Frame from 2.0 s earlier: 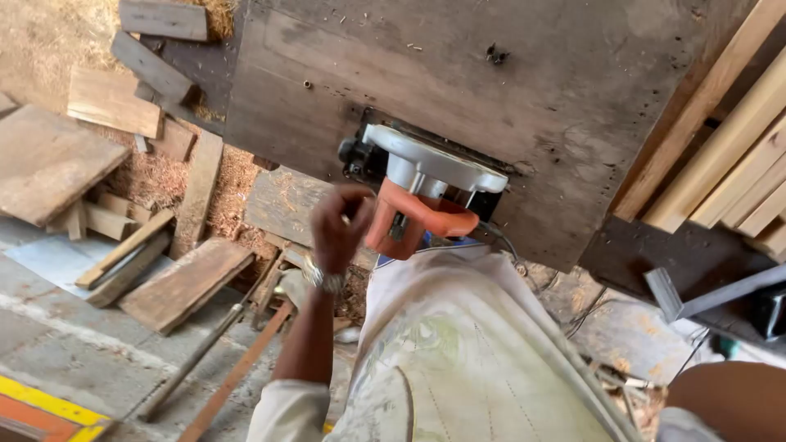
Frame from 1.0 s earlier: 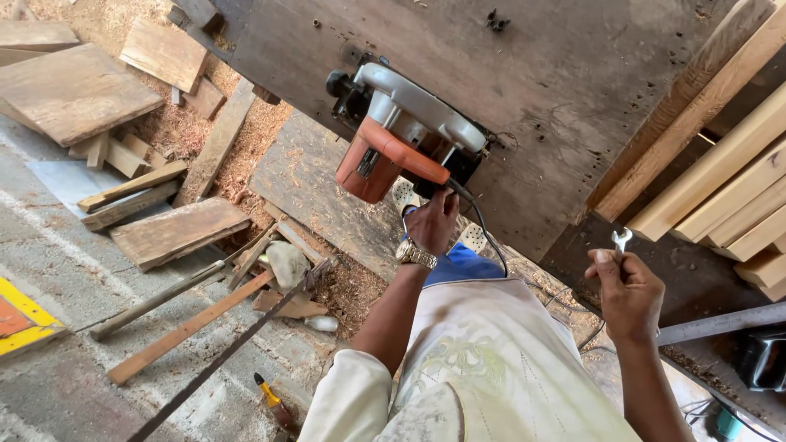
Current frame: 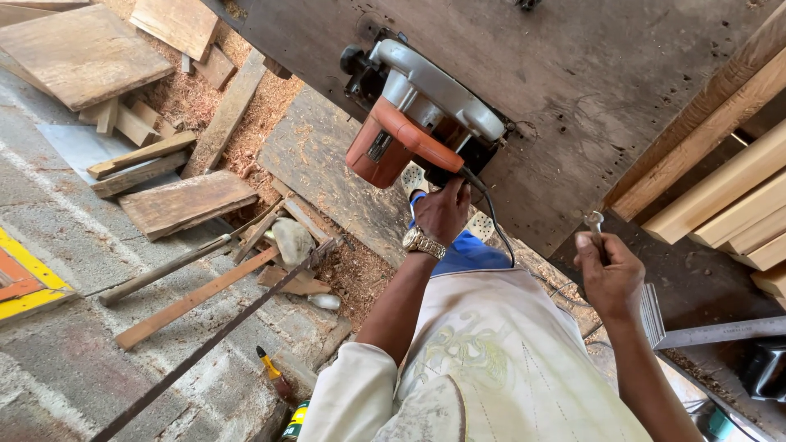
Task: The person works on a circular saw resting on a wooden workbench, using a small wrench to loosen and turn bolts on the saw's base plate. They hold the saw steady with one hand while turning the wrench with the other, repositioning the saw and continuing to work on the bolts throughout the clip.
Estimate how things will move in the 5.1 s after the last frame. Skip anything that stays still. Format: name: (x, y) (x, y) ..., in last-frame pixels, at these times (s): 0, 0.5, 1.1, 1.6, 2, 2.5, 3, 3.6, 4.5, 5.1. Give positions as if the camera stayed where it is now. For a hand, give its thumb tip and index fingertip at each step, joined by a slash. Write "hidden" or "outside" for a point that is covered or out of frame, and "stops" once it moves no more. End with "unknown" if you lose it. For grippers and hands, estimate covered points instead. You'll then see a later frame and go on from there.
small silver wrench: (597, 236) (507, 193) (505, 182) (567, 141) (558, 103) (614, 127) (406, 204) (318, 126) (332, 150) (334, 149)
left hand: (469, 188)/(463, 183) (468, 186)/(461, 179) (466, 197)/(468, 181) (450, 234)/(452, 224) (428, 257)/(428, 246) (390, 230)/(393, 224) (401, 209)/(410, 202) (322, 126)/(329, 144) (336, 152)/(341, 167) (340, 151)/(345, 165)
right hand: (579, 239)/(580, 237) (511, 203)/(512, 190) (506, 194)/(503, 181) (556, 147)/(565, 139) (550, 112)/(560, 103) (585, 130)/(586, 131) (408, 211)/(413, 198) (449, 167)/(455, 164) (448, 161)/(455, 157) (444, 161)/(452, 160)

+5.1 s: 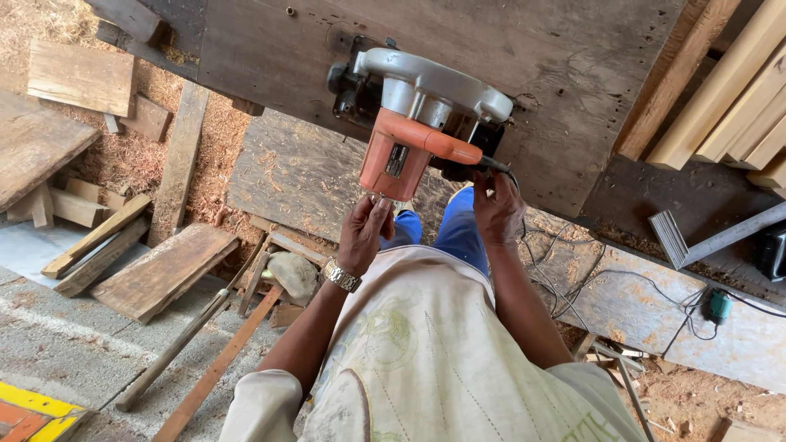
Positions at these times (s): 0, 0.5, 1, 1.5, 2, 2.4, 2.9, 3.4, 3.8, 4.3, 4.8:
small silver wrench: (373, 200) (374, 200) (374, 200) (375, 200) (374, 200) (374, 199) (443, 241) (503, 197) (492, 208) (477, 211) (431, 197)
left hand: (382, 201)/(389, 213) (383, 200)/(390, 213) (383, 201)/(389, 214) (383, 200)/(389, 214) (381, 200)/(388, 213) (382, 200)/(390, 211) (447, 220)/(450, 223) (405, 173)/(410, 160) stops
right hand: (480, 172)/(488, 169) (480, 173)/(487, 169) (484, 172)/(488, 166) (481, 172)/(485, 166) (480, 170)/(483, 163) (477, 170)/(483, 165) (449, 242)/(446, 234) (507, 205)/(507, 197) (496, 205)/(493, 201) (481, 208)/(477, 211) (439, 203)/(435, 205)

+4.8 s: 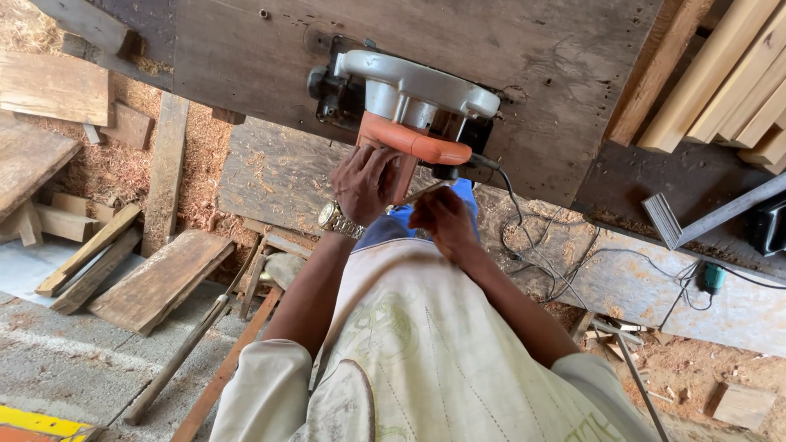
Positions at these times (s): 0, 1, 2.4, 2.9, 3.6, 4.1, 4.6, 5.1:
small silver wrench: (426, 190) (494, 184) (490, 201) (480, 181) (474, 170) (473, 169) stops
right hand: (434, 195)/(430, 197) (503, 194)/(503, 193) (477, 200)/(484, 193) (476, 175)/(480, 169) (477, 171)/(482, 162) (475, 169)/(482, 164) stops

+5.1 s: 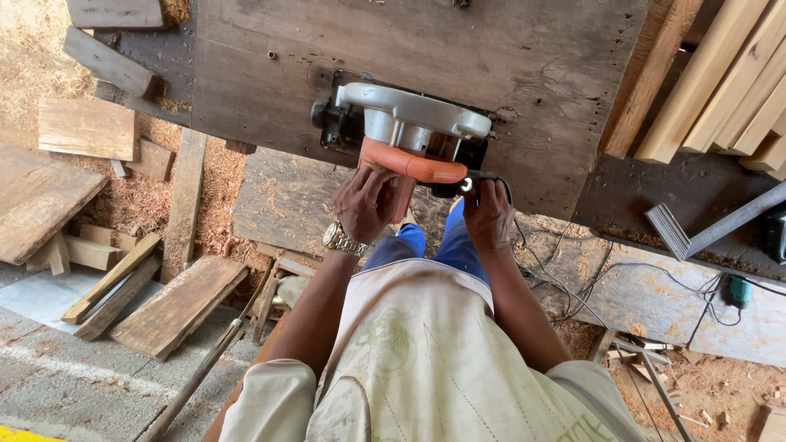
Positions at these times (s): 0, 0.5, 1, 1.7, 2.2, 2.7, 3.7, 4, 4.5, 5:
small silver wrench: (467, 185) (462, 188) (496, 205) (502, 170) (500, 173) (499, 174) (516, 190) (501, 167) (500, 167) (502, 176)
right hand: (473, 187)/(479, 186) (469, 184)/(478, 185) (506, 213)/(503, 202) (514, 170)/(505, 168) (512, 174)/(504, 169) (513, 175)/(503, 172) (530, 193)/(519, 187) (518, 168)/(509, 162) (514, 166)/(508, 159) (518, 177)/(509, 172)

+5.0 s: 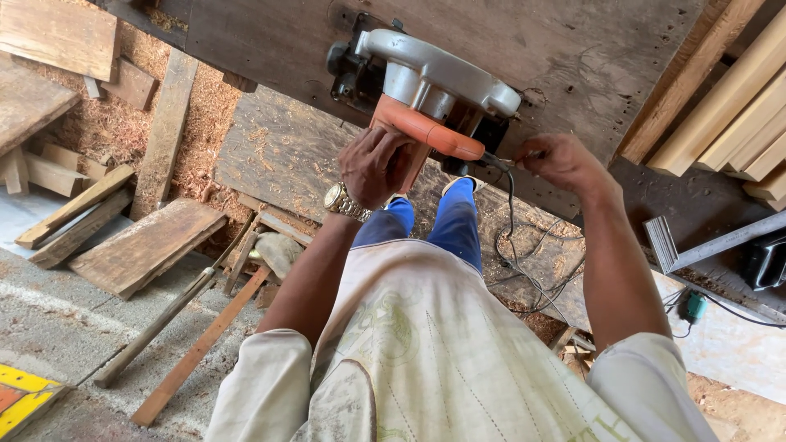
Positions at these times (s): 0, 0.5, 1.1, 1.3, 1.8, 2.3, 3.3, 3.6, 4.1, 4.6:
small silver wrench: (510, 161) (511, 174) (510, 162) (510, 159) (507, 179) (516, 176) (505, 181) (506, 190) (509, 158) (508, 162)
right hand: (526, 164)/(517, 158) (523, 182)/(516, 175) (526, 166)/(516, 157) (528, 161)/(516, 153) (514, 183)/(509, 182) (528, 183)/(527, 182) (511, 189)/(504, 189) (514, 200)/(508, 200) (530, 163)/(516, 155) (529, 165)/(518, 161)

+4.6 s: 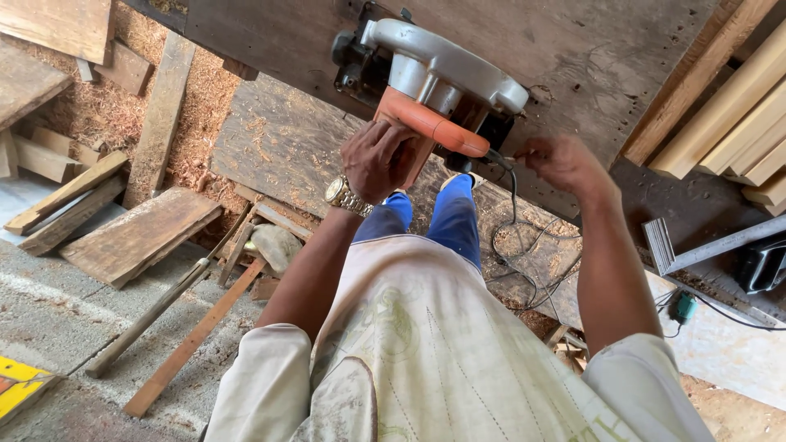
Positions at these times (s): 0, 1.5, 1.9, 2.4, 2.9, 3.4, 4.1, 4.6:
small silver wrench: (510, 158) (496, 167) stops
right hand: (531, 162)/(519, 157) (484, 164)/(499, 163) (483, 166)/(498, 159) (481, 162)/(502, 164) (486, 163)/(499, 159) (501, 163)/(503, 159) (493, 161)/(500, 156) (484, 162)/(504, 163)

